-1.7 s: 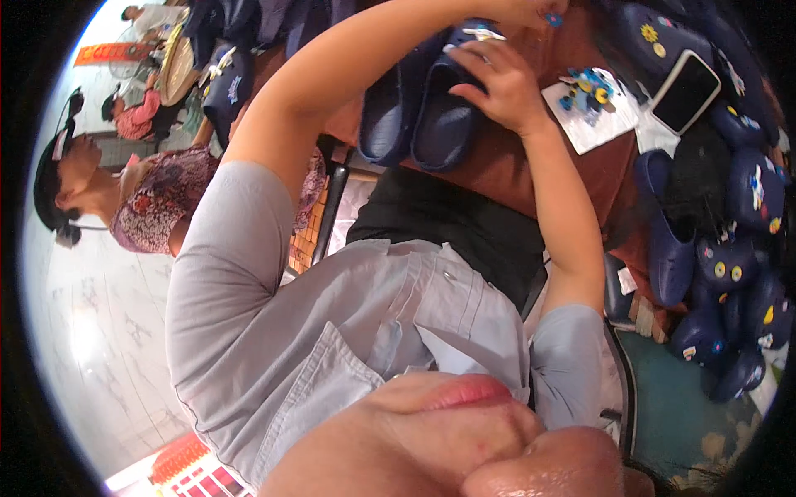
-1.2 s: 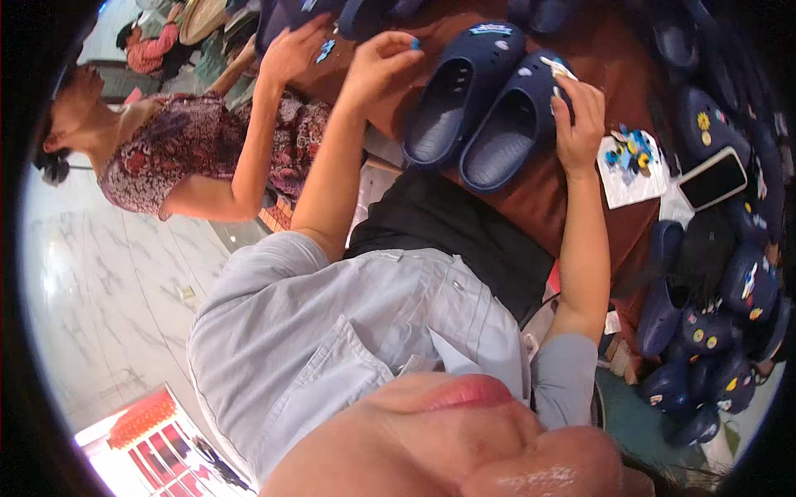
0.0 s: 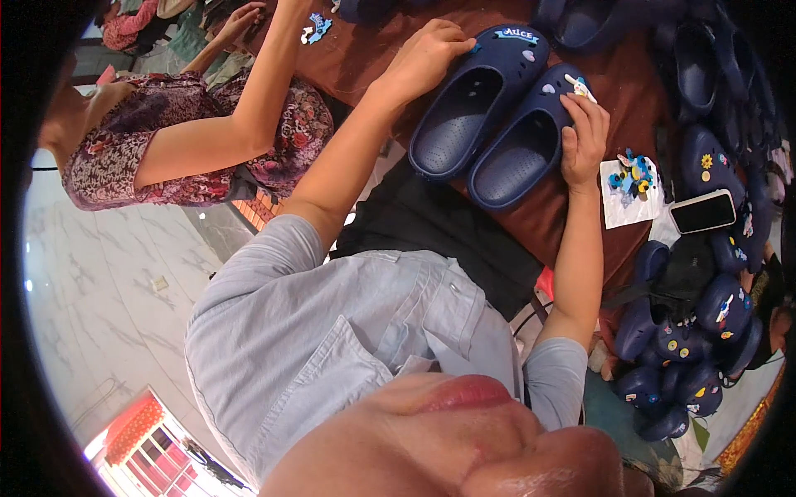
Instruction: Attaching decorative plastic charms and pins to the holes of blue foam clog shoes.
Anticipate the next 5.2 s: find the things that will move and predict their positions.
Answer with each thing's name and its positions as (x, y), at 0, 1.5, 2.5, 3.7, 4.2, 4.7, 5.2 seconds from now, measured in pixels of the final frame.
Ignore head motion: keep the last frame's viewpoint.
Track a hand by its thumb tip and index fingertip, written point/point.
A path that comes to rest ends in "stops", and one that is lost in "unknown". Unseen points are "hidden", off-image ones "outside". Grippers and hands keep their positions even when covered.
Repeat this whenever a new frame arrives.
small blue charm: hidden hidden (621, 159) (495, 49) (497, 52) stops
left hand: (458, 54)/(475, 41) (463, 36)/(471, 20) (605, 167)/(620, 166) (490, 50)/(489, 41) (511, 61)/(509, 50) (500, 55)/(492, 43) (492, 55)/(489, 41)
right hand: (564, 125)/(564, 99) (562, 119)/(561, 96) (494, 143)/(508, 102) (591, 117)/(587, 97) (578, 109)/(584, 95) (566, 108)/(576, 95) (556, 109)/(569, 94)

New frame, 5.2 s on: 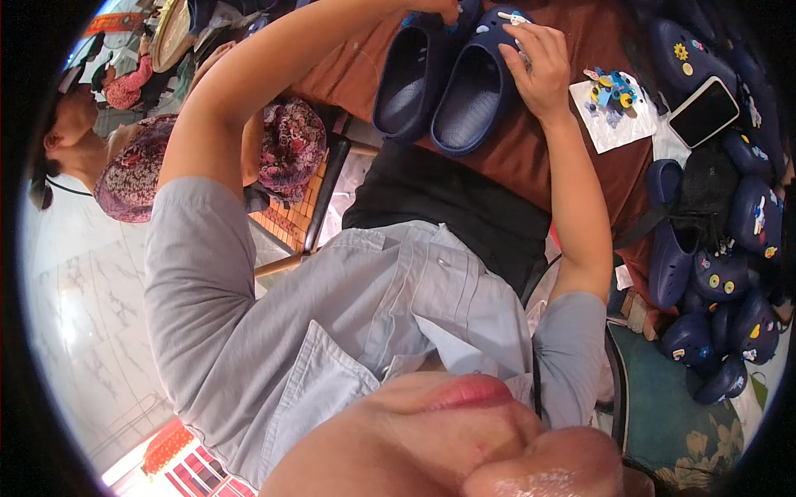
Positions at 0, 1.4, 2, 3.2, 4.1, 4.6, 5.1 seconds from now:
navy clog with Alice name charm: (417, 71) (416, 75) (412, 74) (416, 47) (423, 50) outside hidden
navy clog with white rabbit charms: (480, 84) (480, 84) (480, 84) (480, 84) (492, 80) outside hidden
small blue charm: (453, 26) hidden (457, 28) (453, 12) (464, 10) hidden hidden
left hand: (444, 27)/(440, 17) (442, 8)/outside (427, 4)/outside (470, 50)/(456, 31) (478, 65)/(480, 29) outside unknown
right hand: (499, 47)/(506, 29) (469, 29)/(465, 21) (468, 23)/(464, 15) (571, 36)/(571, 29) (564, 31)/(564, 26) (575, 32)/(576, 28) (571, 43)/(572, 38)

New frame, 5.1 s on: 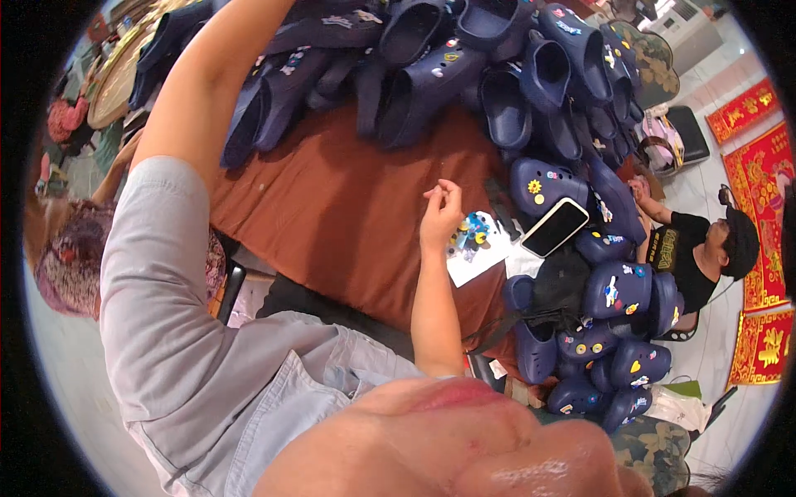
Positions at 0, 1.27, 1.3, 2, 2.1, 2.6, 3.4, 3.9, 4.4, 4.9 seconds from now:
navy clog with small blue charms: (413, 29) (413, 29) (413, 29) outside outside (402, 2) (330, 200) (329, 194) stops
navy clog with colorful round charms: (493, 21) (493, 21) (493, 21) (483, 13) (484, 10) (460, 25) (359, 253) stops
white cartoon character charm: hidden hidden hidden hidden hidden outside (400, 196) stops
small round pink charm: hidden hidden hidden hidden hidden (521, 19) (440, 135) (381, 232) stops
left hand: outside (448, 49)/(427, 23) (452, 48)/(427, 18) outside outside (438, 0)/outside (355, 235)/(341, 192) (332, 240)/(332, 205) (362, 241)/(375, 210) (366, 238)/(377, 211)
right hand: (440, 189)/(441, 183) (433, 192)/(433, 186) (433, 192)/(434, 186) (422, 194)/(423, 187) (420, 194)/(421, 187) (432, 188)/(433, 182) (394, 193)/(402, 185) (420, 174)/(430, 180) (396, 194)/(416, 191) (397, 197)/(418, 189)

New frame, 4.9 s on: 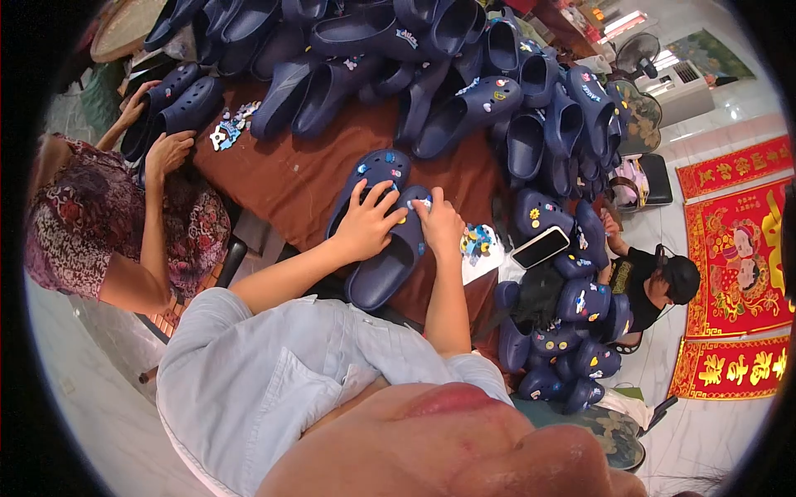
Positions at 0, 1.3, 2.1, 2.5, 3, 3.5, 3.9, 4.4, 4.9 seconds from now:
white cartoon character charm: (425, 204) (428, 209) (471, 231) hidden hidden hidden hidden hidden hidden
right hand: (419, 202)/(437, 198) (417, 206)/(432, 203) (471, 220)/(477, 226) (482, 238)/(490, 238) (426, 236)/(429, 225) (431, 231)/(429, 235) (430, 228)/(428, 234) (439, 227)/(444, 234) (437, 229)/(440, 222)

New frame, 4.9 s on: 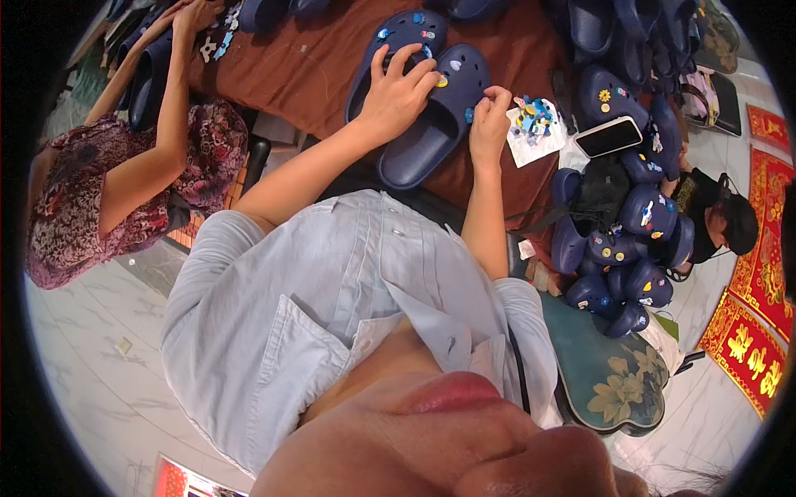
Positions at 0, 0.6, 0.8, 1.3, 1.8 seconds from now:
right hand: (486, 99)/(491, 92) (497, 106)/(501, 101) (502, 106)/(504, 103) (551, 128)/(548, 128) (463, 105)/(477, 110)

